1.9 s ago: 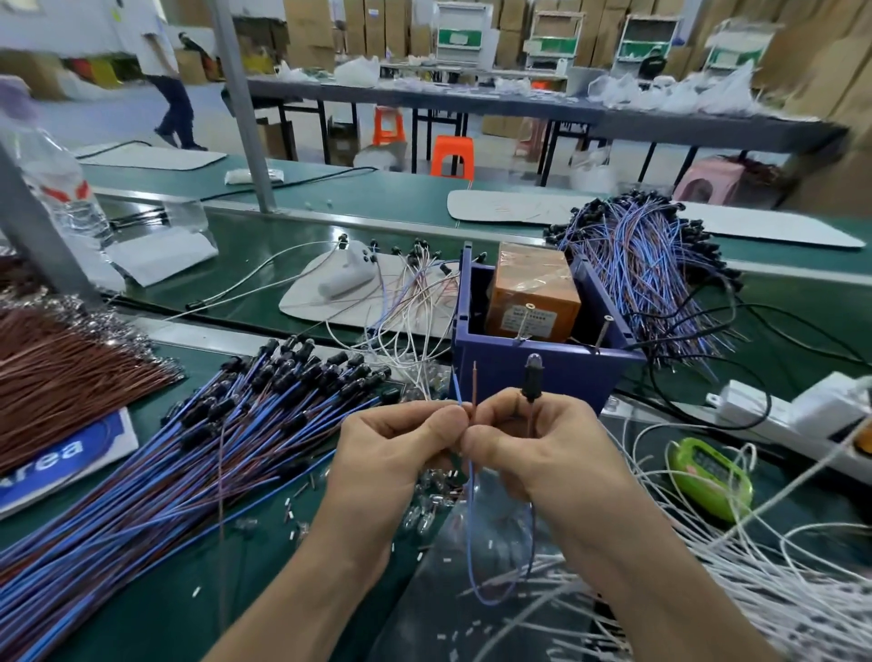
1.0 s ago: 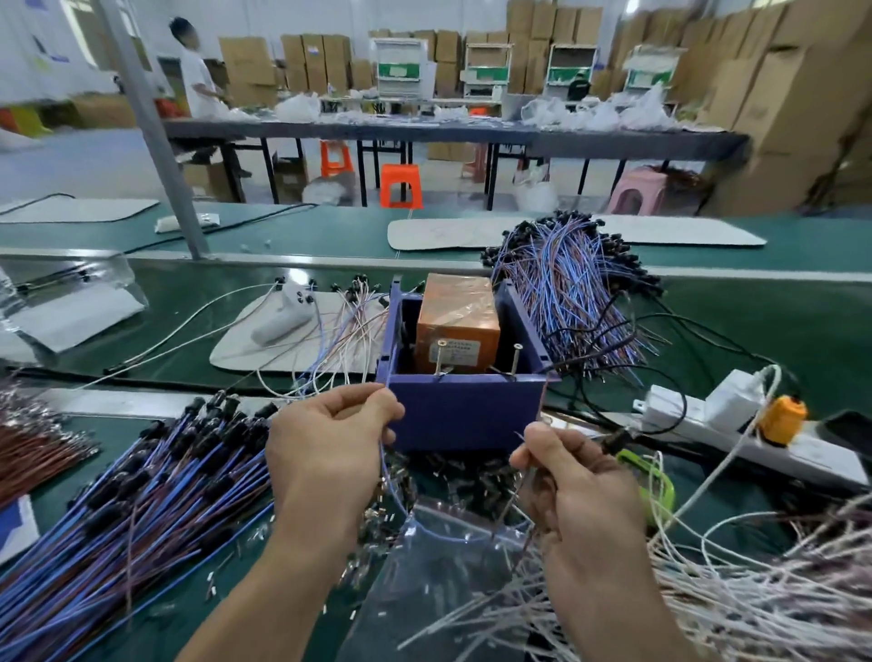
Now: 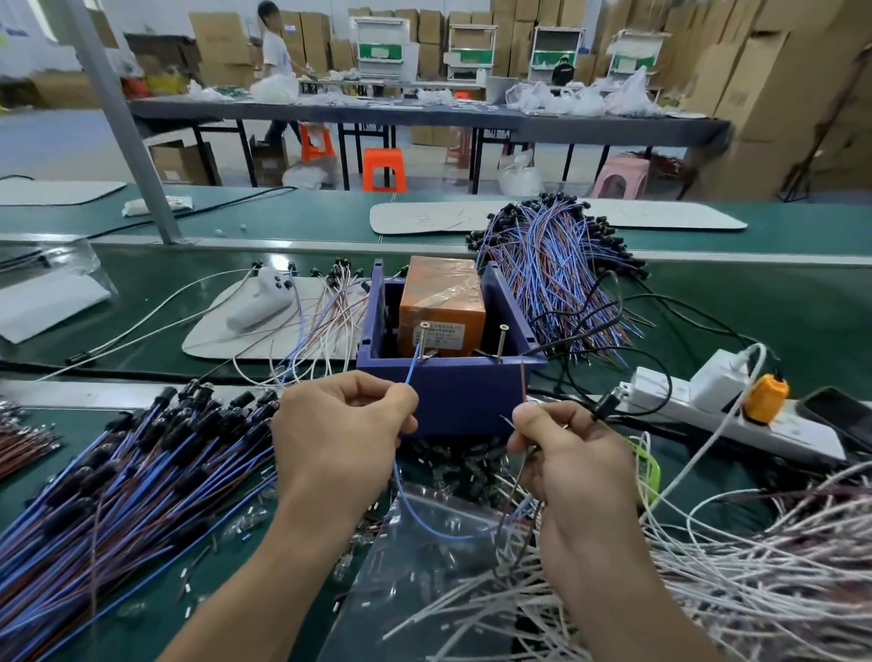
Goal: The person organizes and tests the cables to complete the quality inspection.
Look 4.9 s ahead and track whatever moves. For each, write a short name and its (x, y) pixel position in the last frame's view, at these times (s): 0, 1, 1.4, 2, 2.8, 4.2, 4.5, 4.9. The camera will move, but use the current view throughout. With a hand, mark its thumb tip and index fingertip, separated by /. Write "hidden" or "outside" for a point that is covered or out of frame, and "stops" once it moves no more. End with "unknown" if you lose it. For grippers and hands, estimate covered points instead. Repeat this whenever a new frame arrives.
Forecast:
blue and brown cable with black socket: (470, 536) (477, 528) (479, 535) (474, 539) (497, 582) outside outside hidden
left hand: (406, 392)/(420, 390) (396, 392)/(412, 388) (411, 400)/(428, 398) (412, 404)/(428, 401) (404, 384)/(368, 418) outside outside outside/(835, 649)
right hand: (514, 408)/(519, 423) (522, 385)/(536, 400) (520, 385)/(542, 402) (504, 391)/(516, 406) (507, 437)/(503, 471) outside outside outside

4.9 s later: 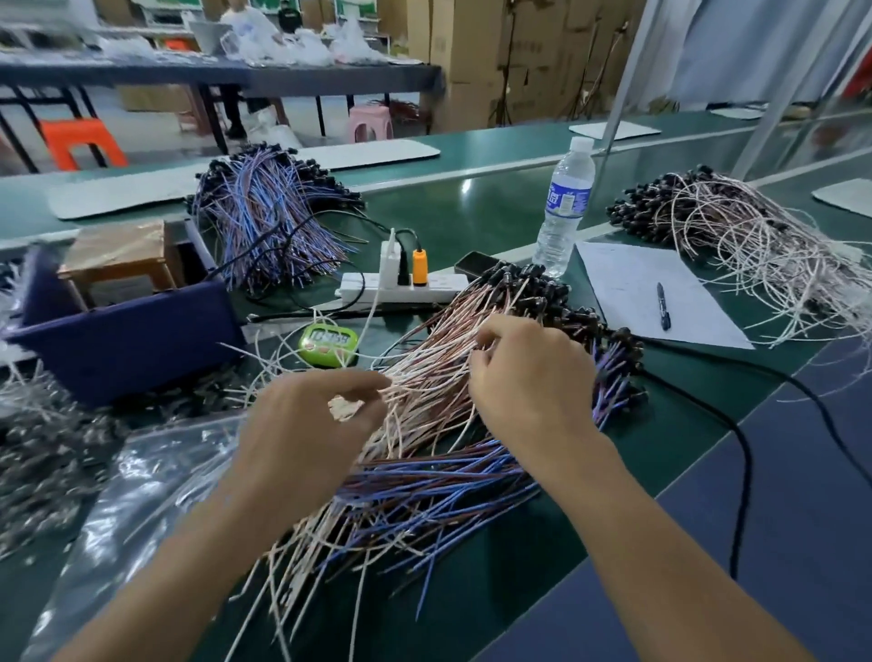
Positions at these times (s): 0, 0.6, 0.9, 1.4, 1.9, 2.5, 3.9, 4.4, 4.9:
blue and brown cable with black socket: hidden hidden hidden hidden outside outside (141, 497) (197, 402) (162, 393)
left hand: (386, 399)/(393, 376) outside outside outside outside outside (49, 409)/(32, 398) (24, 375)/(21, 375) (8, 319)/(5, 319)
right hand: (481, 347)/(477, 341) outside outside outside outside outside outside/(25, 428) (78, 374)/(82, 393) (76, 337)/(63, 353)

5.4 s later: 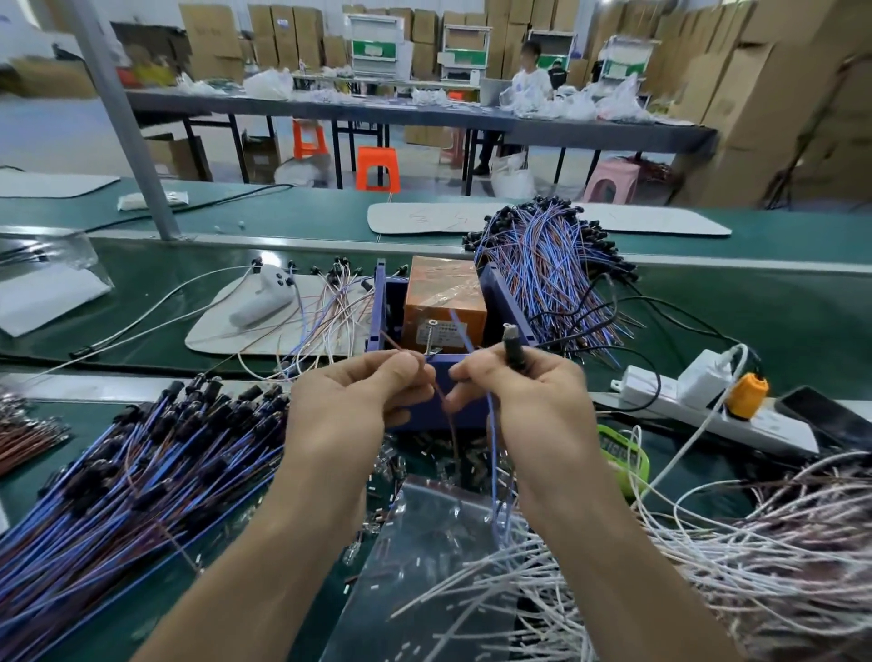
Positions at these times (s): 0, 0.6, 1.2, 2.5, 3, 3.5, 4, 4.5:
blue and brown cable with black socket: (496, 498) (497, 522) (490, 530) (504, 522) (488, 458) (487, 431) (581, 476) outside
left hand: (411, 362)/(428, 370) (399, 388)/(421, 380) (401, 384)/(420, 374) (359, 391)/(312, 417) (495, 456)/(506, 451) (432, 438)/(438, 468) (435, 435)/(442, 456) outside
right hand: (472, 352)/(450, 378) (510, 385)/(489, 401) (500, 387)/(480, 398) (485, 366)/(466, 377) (506, 322)/(481, 375) (581, 329)/(564, 355) (787, 419)/(782, 434) outside

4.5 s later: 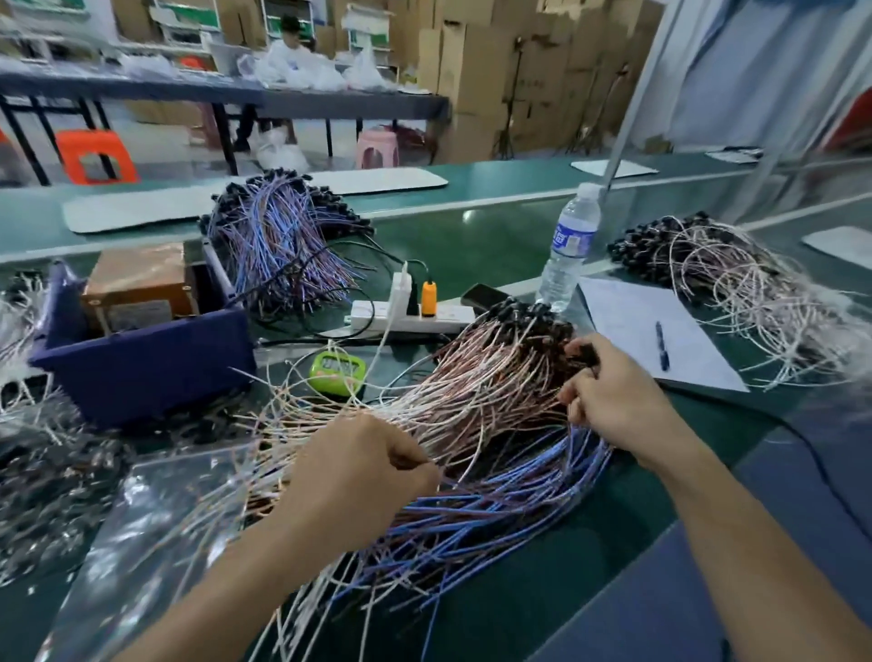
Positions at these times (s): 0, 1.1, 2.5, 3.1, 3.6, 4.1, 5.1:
blue and brown cable with black socket: hidden hidden outside (97, 464) (131, 583) (210, 536) (179, 565)
left hand: (452, 464)/(446, 467) outside outside outside (93, 449)/(92, 452) (98, 470)/(84, 469) (84, 445)/(101, 440)
right hand: (586, 379)/(561, 348) (14, 527)/outside outside (160, 312)/(155, 335) (73, 449)/(61, 487) (104, 455)/(96, 501) (86, 431)/(51, 466)

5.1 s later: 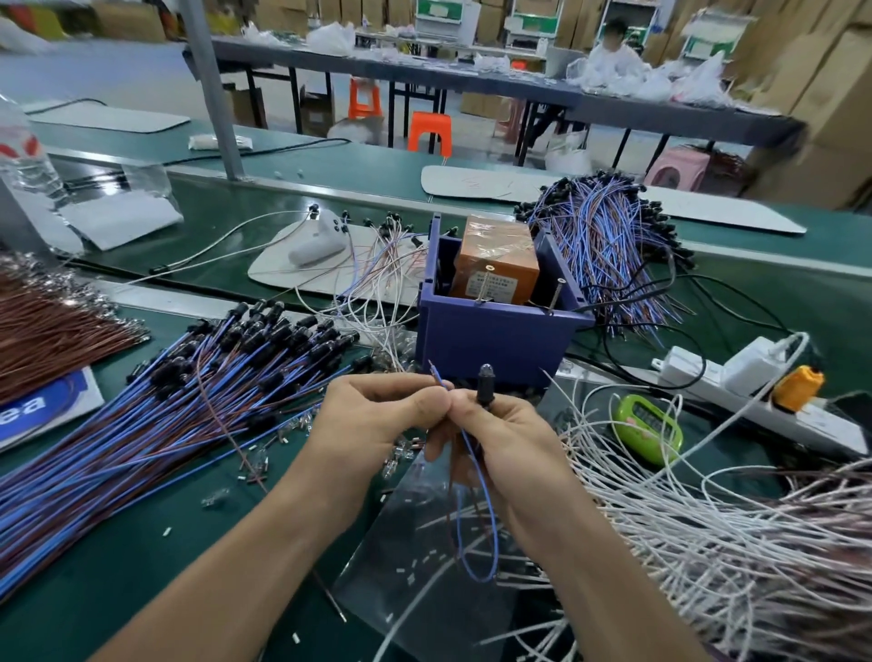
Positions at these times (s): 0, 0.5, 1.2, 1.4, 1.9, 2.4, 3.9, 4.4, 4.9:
blue and brown cable with black socket: (480, 566) (477, 557) (502, 466) (515, 432) (500, 463) (495, 462) (517, 469) (502, 482) (485, 443)
left hand: (446, 399)/(448, 396) (456, 402)/(458, 387) (455, 340)/(456, 329) (455, 276)/(453, 295) (455, 317)/(453, 333) (465, 317)/(468, 323) (468, 316)/(459, 325) (402, 318)/(396, 325) (461, 368)/(488, 358)
right hand: (446, 384)/(419, 404) (449, 382)/(437, 420) (571, 338)/(545, 352) (588, 296)/(570, 309) (558, 339)/(536, 352) (563, 339)/(537, 351) (564, 334)/(548, 350) (489, 322)/(471, 365) (557, 293)/(479, 360)

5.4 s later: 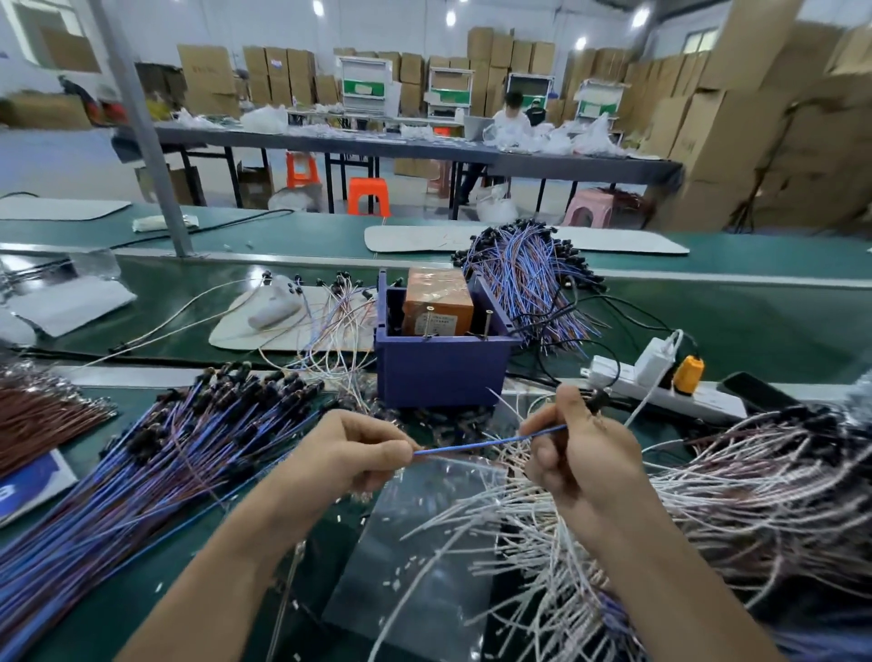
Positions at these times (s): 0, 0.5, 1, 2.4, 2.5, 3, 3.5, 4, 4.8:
blue and brown cable with black socket: (484, 444) (592, 477) (831, 658) hidden hidden hidden hidden hidden hidden
bundle of blue and brown cables with black sockets: (150, 471) (150, 471) (150, 471) (150, 471) (150, 471) (150, 471) outside outside outside
left hand: (415, 455)/(414, 468) (472, 457)/(475, 459) (745, 617)/(754, 632) (210, 460)/(212, 447) (199, 463)/(207, 449) (199, 477)/(196, 459) (172, 483)/(181, 423) (123, 476)/(120, 419) (114, 464)/(104, 460)
right hand: (560, 384)/(525, 433) (748, 488)/(729, 505) outside (298, 436)/(258, 430) (275, 435)/(261, 444) (205, 474)/(227, 483) (246, 404)/(204, 383) (155, 448)/(179, 454) (86, 533)/(69, 572)

